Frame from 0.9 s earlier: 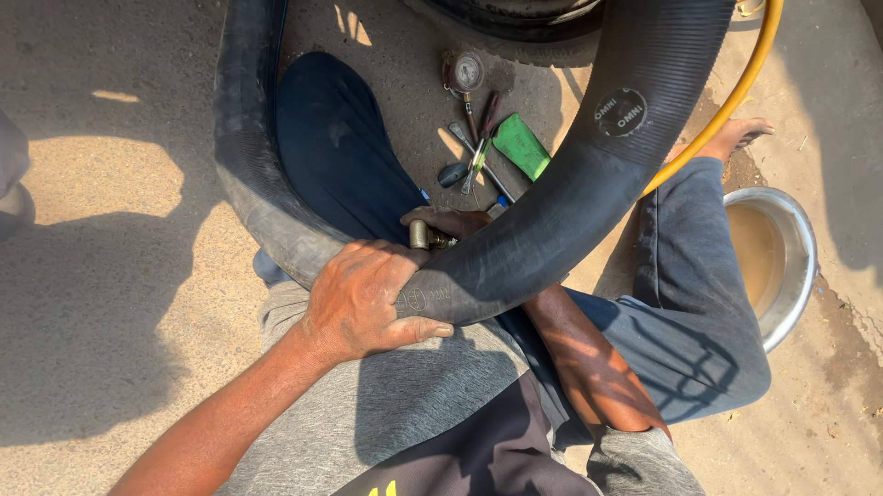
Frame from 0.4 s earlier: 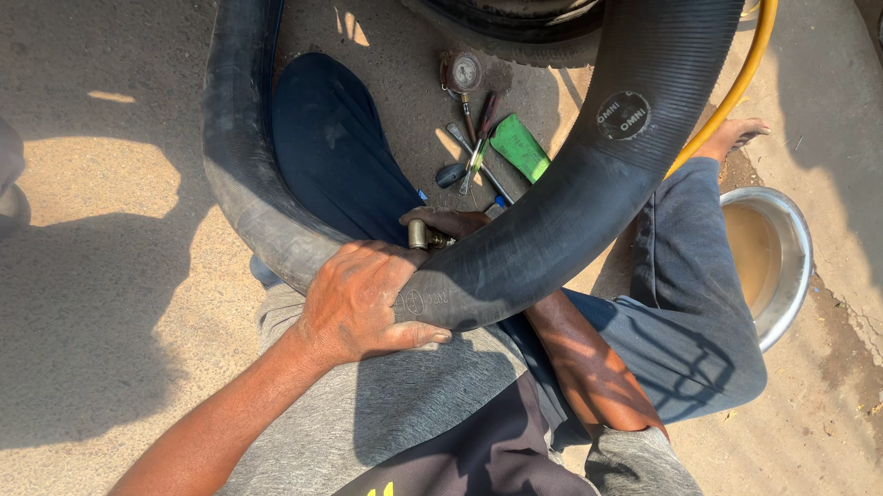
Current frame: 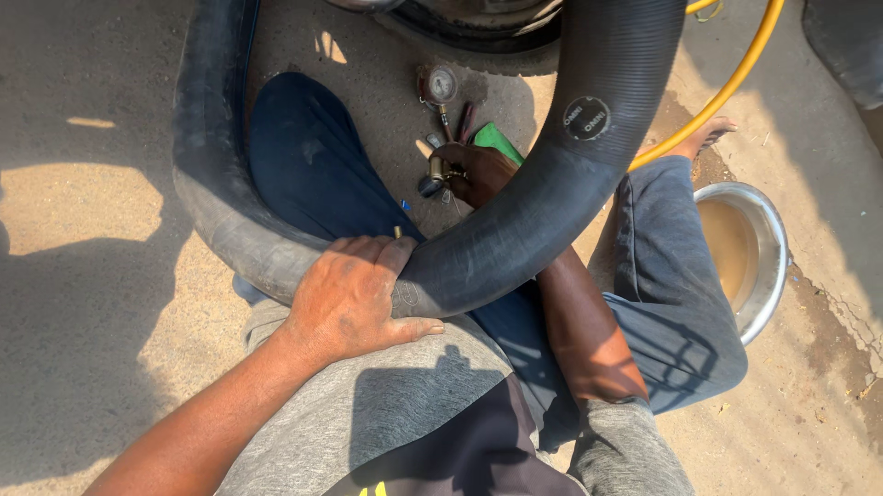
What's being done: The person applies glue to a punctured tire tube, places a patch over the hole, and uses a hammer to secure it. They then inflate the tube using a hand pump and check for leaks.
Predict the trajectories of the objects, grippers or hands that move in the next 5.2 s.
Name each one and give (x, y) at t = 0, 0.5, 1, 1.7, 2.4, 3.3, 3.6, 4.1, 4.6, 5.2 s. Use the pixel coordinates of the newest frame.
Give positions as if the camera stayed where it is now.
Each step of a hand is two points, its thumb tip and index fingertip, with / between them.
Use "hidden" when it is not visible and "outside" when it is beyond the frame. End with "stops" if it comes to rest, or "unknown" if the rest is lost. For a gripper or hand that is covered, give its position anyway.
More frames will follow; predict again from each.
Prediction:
black rubber inner tube: (462, 269) (480, 244) (484, 241) (482, 237) (465, 256) (455, 253) (460, 248) (458, 251) (454, 245) (444, 225)
yellow air hose with metal chuck: (717, 103) (557, 115) stops
green plastic packet: (497, 142) (497, 142) (497, 142) (497, 142) (497, 142) (568, 203) (592, 223) (702, 125) (692, 56) (692, 56)
left hand: (441, 337)/(399, 246) (467, 305)/(428, 233) (461, 310)/(426, 232) (459, 307)/(429, 230) (454, 310)/(424, 227) (448, 312)/(419, 220) (450, 316)/(415, 224) (448, 313)/(418, 219) (443, 310)/(416, 217) (426, 305)/(401, 207)
right hand: (456, 195)/(449, 182) (657, 106)/(601, 85) (600, 152)/(663, 83) (570, 135)/(703, 79) (602, 208)/(594, 206) (522, 165)/(535, 149) (532, 182)/(544, 189) (643, 163)/(688, 150) (553, 156)/(545, 169) (616, 111)/(607, 106)

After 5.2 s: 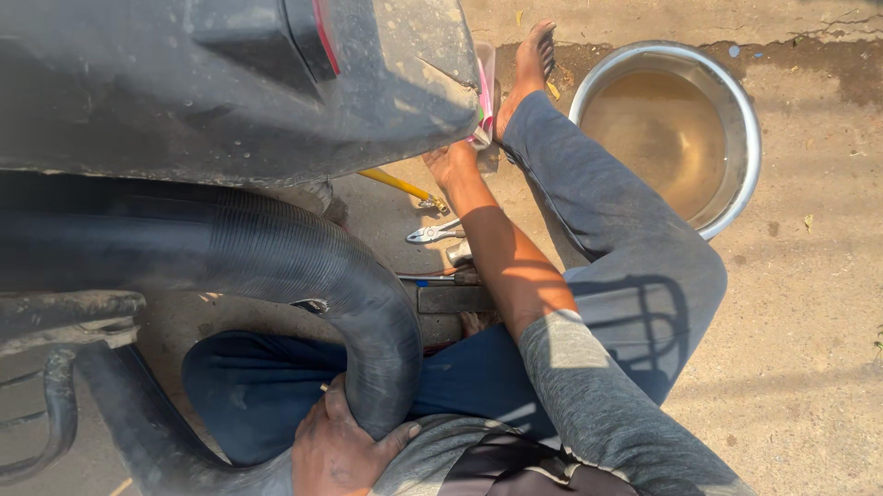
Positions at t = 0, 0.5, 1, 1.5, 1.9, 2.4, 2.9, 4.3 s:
black rubber inner tube: (382, 351) (385, 372) (389, 378) (400, 368) (403, 361) (401, 356) (395, 357) (384, 390)
left hand: (418, 431)/(339, 370) (417, 433)/(343, 378) (419, 440)/(342, 382) (428, 436)/(359, 386) (427, 430)/(357, 378) (427, 430)/(359, 377) (427, 426)/(361, 378) (338, 490)/(251, 472)
right hand: (442, 119)/(434, 120) (435, 180)/(444, 173) (412, 275)/(410, 251) (410, 257)/(408, 226) (387, 258)/(360, 232) (420, 206)/(422, 189) (446, 199)/(450, 186) (454, 197)/(463, 187)

